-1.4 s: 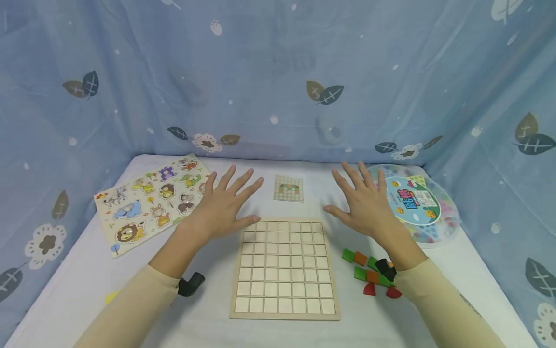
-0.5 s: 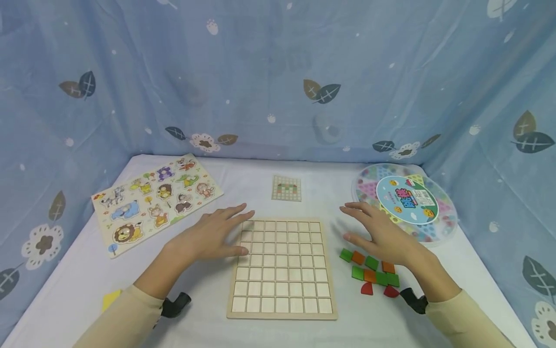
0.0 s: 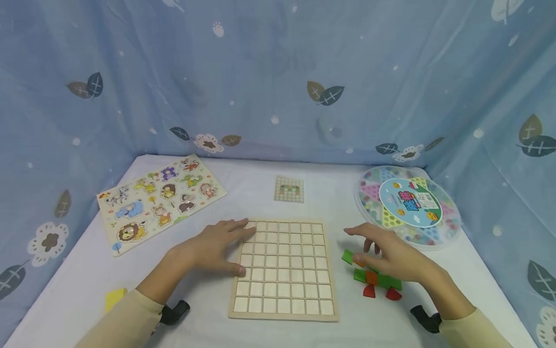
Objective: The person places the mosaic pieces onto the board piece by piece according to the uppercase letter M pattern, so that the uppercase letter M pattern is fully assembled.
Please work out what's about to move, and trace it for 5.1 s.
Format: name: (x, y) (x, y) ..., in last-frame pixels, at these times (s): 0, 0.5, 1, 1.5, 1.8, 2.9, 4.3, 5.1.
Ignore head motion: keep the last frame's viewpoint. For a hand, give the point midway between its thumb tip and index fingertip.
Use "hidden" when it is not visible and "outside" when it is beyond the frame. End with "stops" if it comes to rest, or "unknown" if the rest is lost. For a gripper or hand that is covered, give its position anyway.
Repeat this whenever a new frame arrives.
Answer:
red quarter-circle mosaic piece: (369, 291) (369, 291) (369, 291) (369, 290) (367, 289) (344, 254) (295, 228) (271, 231)
left hand: (251, 251) (247, 258) (242, 265) stops
right hand: (351, 247) (359, 271) (368, 285) (369, 291) (367, 292) (345, 259) (295, 233) (272, 235)

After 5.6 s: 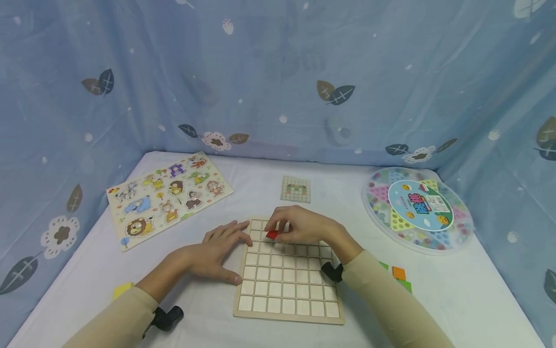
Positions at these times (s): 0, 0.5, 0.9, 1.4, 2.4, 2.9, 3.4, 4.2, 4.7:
red quarter-circle mosaic piece: (272, 235) (266, 243) stops
right hand: (272, 238) (266, 244) (266, 247) (264, 247) (267, 245) (271, 246) (270, 250) (302, 243) (327, 249)

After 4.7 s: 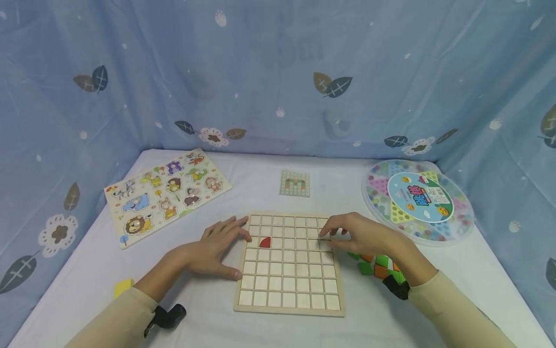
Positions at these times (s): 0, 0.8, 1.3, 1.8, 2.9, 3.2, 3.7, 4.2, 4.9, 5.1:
green square mosaic piece: (354, 254) (354, 254) (354, 250) (355, 247) (354, 227) (348, 220) (332, 216) (320, 212) (303, 215) (297, 215)
right hand: (327, 243) (349, 252) (352, 253) (354, 248) (358, 230) (350, 222) (335, 218) (322, 216) (304, 218) (298, 218)

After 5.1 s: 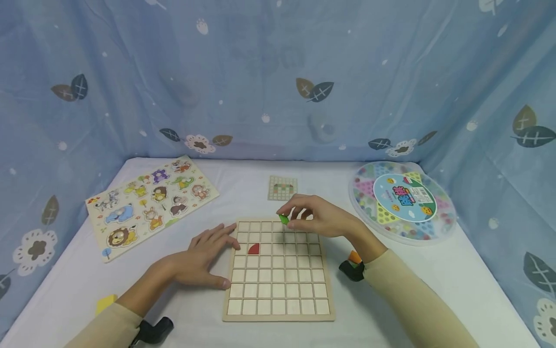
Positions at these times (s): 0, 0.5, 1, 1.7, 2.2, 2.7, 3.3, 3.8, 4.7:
green square mosaic piece: (284, 219) (274, 225) (270, 229) (266, 242) (266, 246) (264, 246) (265, 246) (267, 240) (267, 240)
right hand: (285, 222) (274, 228) (269, 233) (264, 246) (263, 247) (262, 248) (268, 244) (289, 239) (326, 246)

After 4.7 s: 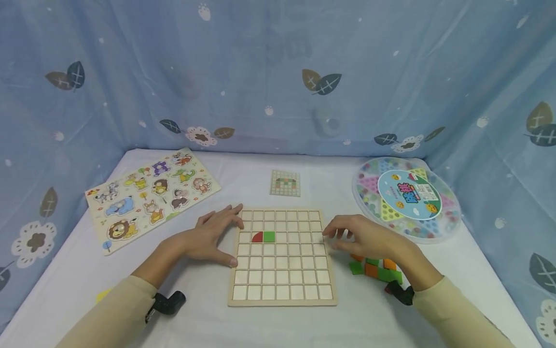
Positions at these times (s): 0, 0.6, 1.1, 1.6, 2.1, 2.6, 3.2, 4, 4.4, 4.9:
orange square mosaic piece: (357, 256) (357, 256) (358, 255) (357, 253) (353, 249) (345, 239) (333, 227) (309, 220) (301, 218) (292, 219)
right hand: (329, 243) (350, 250) (356, 256) (357, 254) (355, 249) (348, 239) (337, 229) (312, 222) (302, 220) (293, 221)

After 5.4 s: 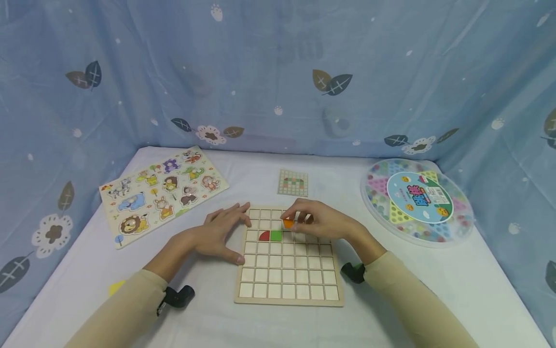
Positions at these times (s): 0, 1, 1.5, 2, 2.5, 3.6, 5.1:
orange square mosaic piece: (288, 223) (289, 233) stops
right hand: (288, 225) (287, 234) (287, 234) (288, 235) (297, 233) (336, 241) (361, 266)

